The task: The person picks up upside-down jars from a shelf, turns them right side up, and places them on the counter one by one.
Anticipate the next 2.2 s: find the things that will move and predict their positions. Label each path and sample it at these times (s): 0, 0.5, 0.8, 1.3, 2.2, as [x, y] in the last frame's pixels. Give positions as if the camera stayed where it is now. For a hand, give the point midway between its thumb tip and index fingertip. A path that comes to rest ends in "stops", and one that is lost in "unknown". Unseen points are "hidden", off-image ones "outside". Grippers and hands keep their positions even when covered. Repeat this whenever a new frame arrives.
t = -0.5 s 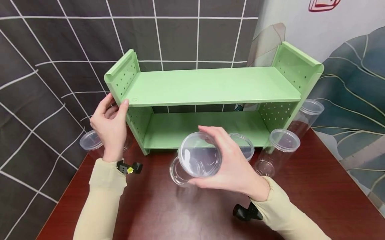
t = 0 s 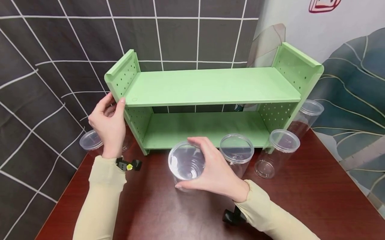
clear plastic jar with lid: [186, 165] [180, 164] [178, 162] [177, 157] [178, 156]
right hand: [184, 163] [178, 159] [176, 155] [174, 149] [187, 141]

